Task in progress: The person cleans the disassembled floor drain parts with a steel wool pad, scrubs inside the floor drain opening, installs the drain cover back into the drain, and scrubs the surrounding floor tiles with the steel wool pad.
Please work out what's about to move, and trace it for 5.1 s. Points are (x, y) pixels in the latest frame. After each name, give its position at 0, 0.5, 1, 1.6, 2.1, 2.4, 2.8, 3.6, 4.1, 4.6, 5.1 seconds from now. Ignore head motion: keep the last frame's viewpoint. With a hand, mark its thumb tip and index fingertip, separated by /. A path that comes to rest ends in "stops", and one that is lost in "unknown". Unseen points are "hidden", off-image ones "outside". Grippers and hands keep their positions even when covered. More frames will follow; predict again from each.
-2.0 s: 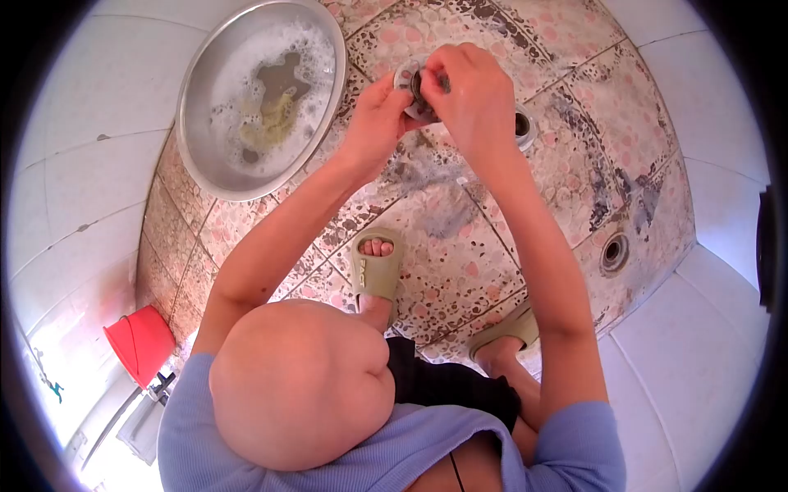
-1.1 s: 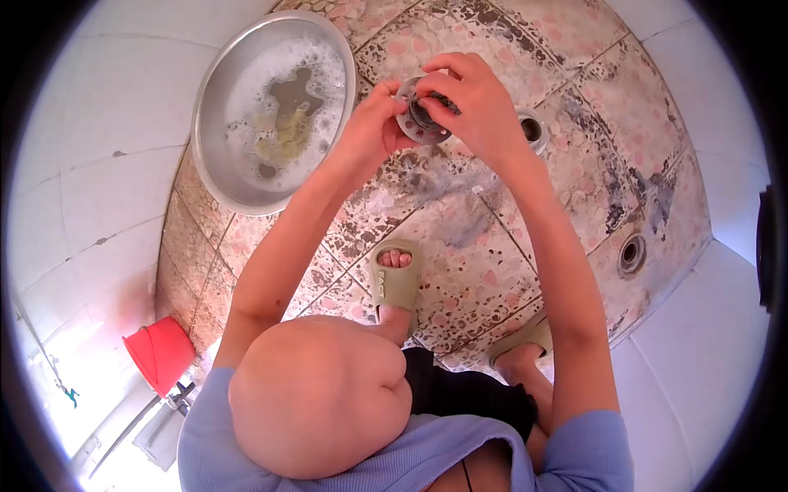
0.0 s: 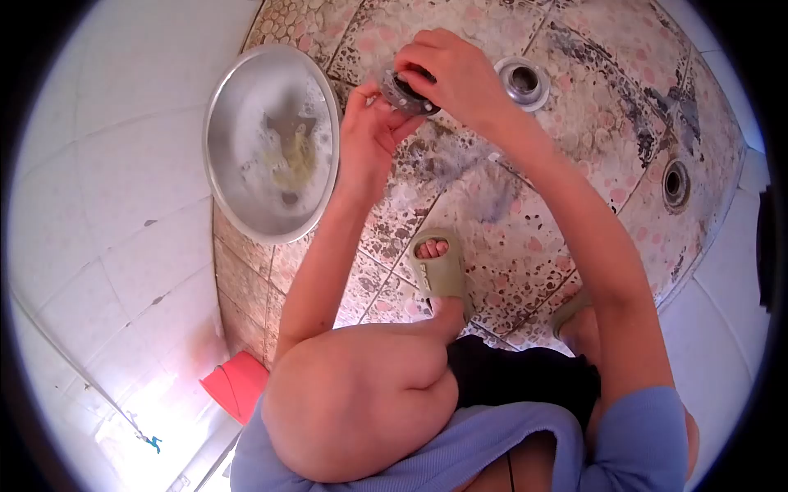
round perforated metal drain cover: (406, 90) (387, 78) (357, 82) (373, 79) (380, 88) (390, 91) (395, 98) (391, 72) (371, 71) (365, 50) (371, 51)
steel wool pad: (417, 81) (395, 77) (436, 120) (393, 86) (391, 91) (395, 94) (434, 85) (433, 112) (414, 108) (438, 107) (427, 117)
left hand: (390, 102)/(391, 79) (387, 97)/(389, 73) (347, 98)/(342, 79) (365, 96)/(365, 71) (379, 99)/(379, 78) (382, 103)/(385, 83) (380, 111)/(385, 94) (264, 119)/(275, 116) (338, 82)/(340, 76) (348, 73)/(348, 60) (365, 51)/(362, 43)
right hand: (408, 76)/(408, 70) (398, 65)/(404, 61) (413, 84)/(413, 95) (393, 89)/(395, 75) (398, 94)/(394, 84) (408, 101)/(402, 93) (424, 72)/(422, 65) (400, 65)/(420, 81) (380, 61)/(391, 78) (386, 58)/(384, 50) (384, 50)/(385, 50)

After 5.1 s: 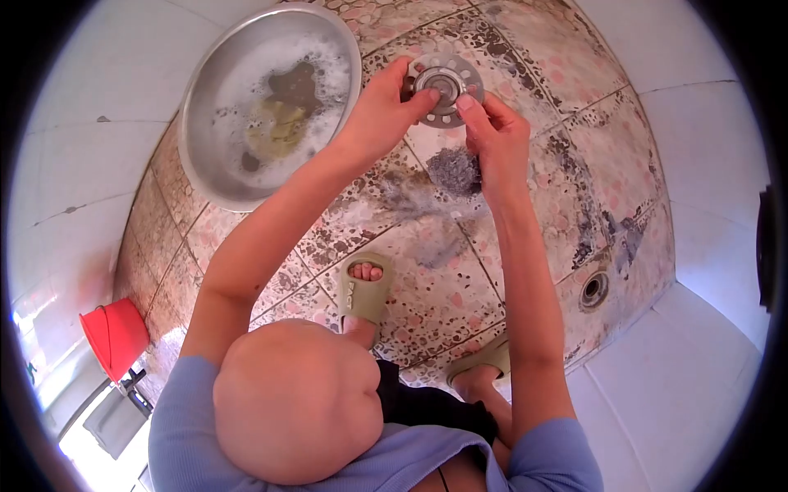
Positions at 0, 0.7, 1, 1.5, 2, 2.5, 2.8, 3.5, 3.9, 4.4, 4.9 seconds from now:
round perforated metal drain cover: (443, 90) (438, 117) (444, 126) (465, 101) (460, 125) (448, 115) (433, 128) (427, 119) (439, 115) (430, 131) (429, 147)
steel wool pad: (454, 171) (486, 176) (471, 191) (444, 179) (458, 185) (471, 187) (487, 189) (418, 143) (415, 145) (443, 137) (437, 143)
left hand: (439, 87)/(437, 76) (425, 89)/(435, 98) (436, 87)/(442, 110) (439, 118)/(459, 128) (428, 119)/(437, 143) (416, 88)/(439, 121) (415, 104)/(434, 99) (401, 98)/(446, 100) (408, 90)/(447, 85) (409, 97)/(450, 95) (403, 115)/(443, 113)
right hand: (459, 99)/(454, 96) (467, 116)/(466, 128) (475, 108)/(454, 134) (504, 107)/(481, 123) (501, 110)/(481, 137) (477, 135)/(475, 133) (483, 141)/(470, 131) (414, 149)/(421, 126) (423, 134)/(424, 125) (450, 130)/(452, 116) (448, 134)/(448, 121)

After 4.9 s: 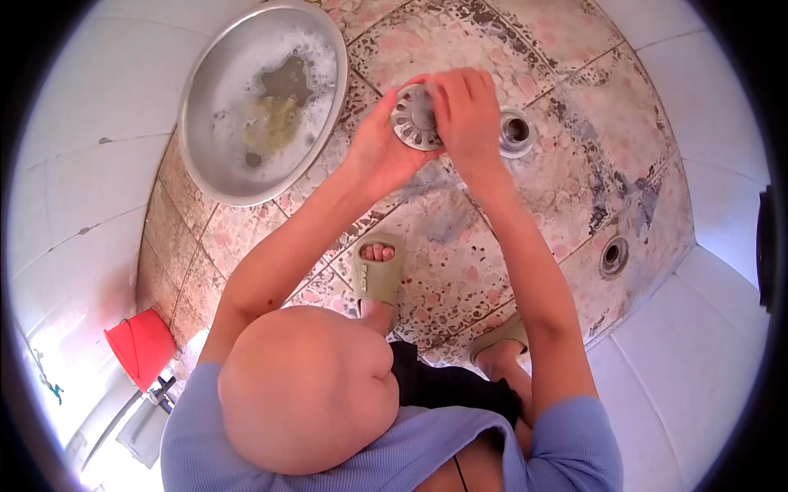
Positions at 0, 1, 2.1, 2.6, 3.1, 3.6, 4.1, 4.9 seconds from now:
round perforated metal drain cover: (420, 117) (422, 126) hidden hidden hidden hidden (400, 133) (400, 133)
steel wool pad: (425, 111) (526, 101) (505, 162) (492, 160) (509, 112) (461, 125) (467, 117) (468, 129)
cup-shaped metal drain insert: (515, 133) (515, 133) (488, 106) (468, 109) (468, 119) (460, 119) (469, 118) (467, 123)
left hand: (389, 89)/(429, 82) (404, 96)/(430, 94) (458, 103)/(458, 92) (433, 98)/(455, 106) (452, 114)/(450, 110) (457, 109)/(458, 103) (460, 122)/(461, 112) (456, 118)/(457, 109)
right hand: (436, 101)/(433, 87) (521, 93)/(524, 84) (512, 124)/(494, 119) (495, 128)/(475, 125) (492, 114)/(504, 100) (474, 117)/(468, 110) (480, 113)/(478, 107) (472, 121)/(469, 118)

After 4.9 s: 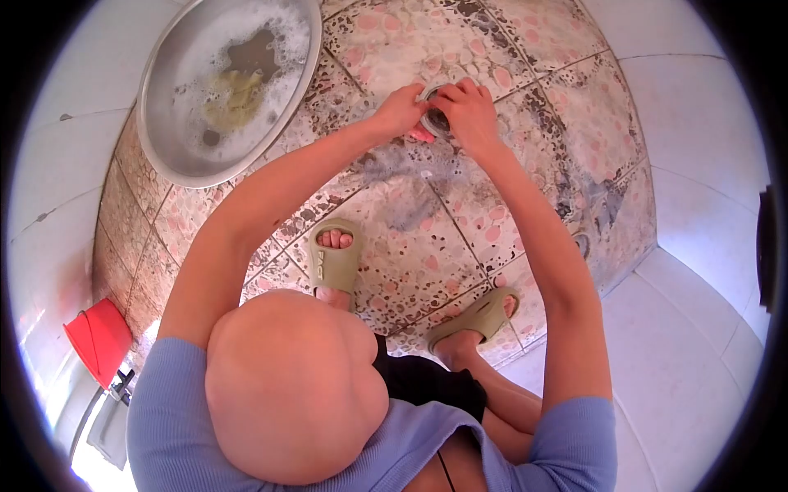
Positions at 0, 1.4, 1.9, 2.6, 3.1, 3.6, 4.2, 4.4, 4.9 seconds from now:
steel wool pad: (438, 117) (432, 92) (429, 141) (422, 114) (402, 141) (399, 126) (405, 140) (398, 118) (395, 131)
cup-shaped metal drain insert: (438, 111) (428, 98) (427, 132) (422, 117) (403, 138) (400, 125) (404, 128) (400, 118) (397, 132)
left hand: (426, 104)/(428, 95) (418, 103)/(413, 89) (418, 138)/(416, 122) (421, 134)/(425, 116) (405, 156)/(405, 129) (400, 148)/(394, 111) (399, 137)/(399, 110) (403, 137)/(396, 116) (397, 149)/(401, 119)
right hand: (444, 109)/(441, 105) (434, 87)/(435, 89) (426, 133)/(429, 130) (425, 111)/(425, 112) (406, 132)/(408, 130) (403, 124)/(402, 125) (406, 124)/(409, 122) (404, 113)/(407, 110) (404, 128)/(403, 125)

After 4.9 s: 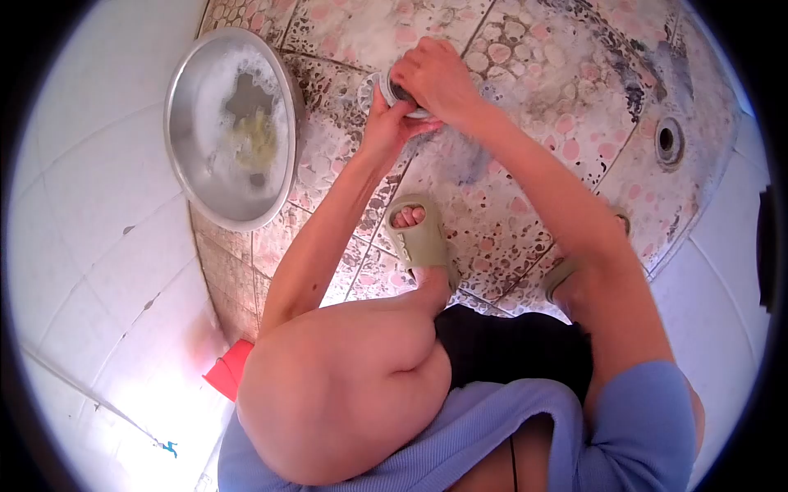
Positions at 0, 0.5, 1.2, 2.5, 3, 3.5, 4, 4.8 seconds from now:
steel wool pad: (401, 90) (395, 78) (417, 92) (395, 48) (384, 80) (403, 52) (392, 50) (375, 47)
cup-shaped metal drain insert: (404, 90) (396, 78) (413, 89) (390, 50) (387, 75) (398, 57) (397, 92) (375, 46)
left hand: (412, 105)/(402, 75) (409, 93)/(403, 62) (427, 109)/(398, 80) (407, 64)/(399, 46) (393, 95)/(406, 69) (409, 81)/(389, 44) (402, 96)/(419, 91) (397, 72)/(391, 43)
right hand: (407, 82)/(406, 79) (399, 65)/(397, 58) (409, 83)/(407, 78) (393, 38)/(394, 37) (386, 75)/(386, 68) (403, 41)/(394, 23) (387, 90)/(355, 73) (386, 19)/outside

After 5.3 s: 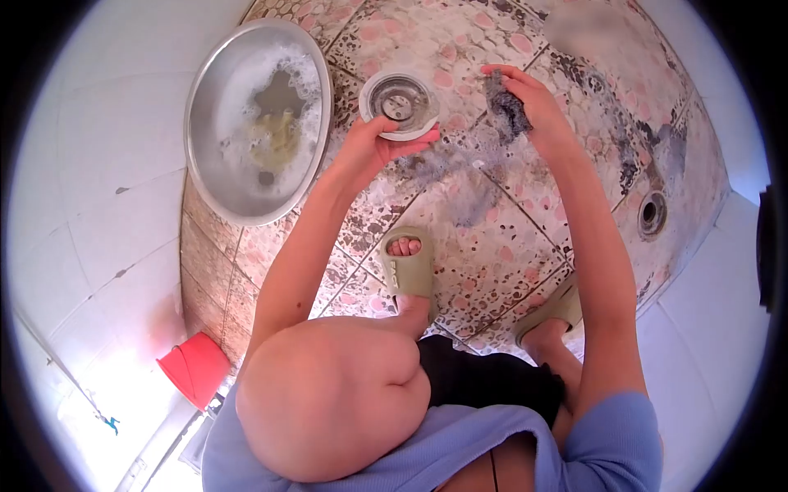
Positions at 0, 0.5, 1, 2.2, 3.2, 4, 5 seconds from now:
steel wool pad: (506, 107) (471, 102) (432, 85) (494, 98) (417, 59) (453, 113) (435, 86)
cup-shaped metal drain insert: (399, 103) (422, 67) (395, 46) (418, 56) (419, 71) (434, 85) (435, 80)
left hand: (395, 123)/(414, 109) (270, 74)/(287, 80) (351, 47)/(364, 46) (357, 41)/(420, 35) (392, 46)/(421, 51) (440, 78)/(438, 59) (429, 46)/(441, 59)
right hand: (496, 78)/(483, 74) (444, 67)/(458, 85) (417, 49)/(420, 67) (452, 44)/(459, 67) (436, 97)/(410, 83) (435, 85)/(421, 74) (452, 94)/(427, 79)

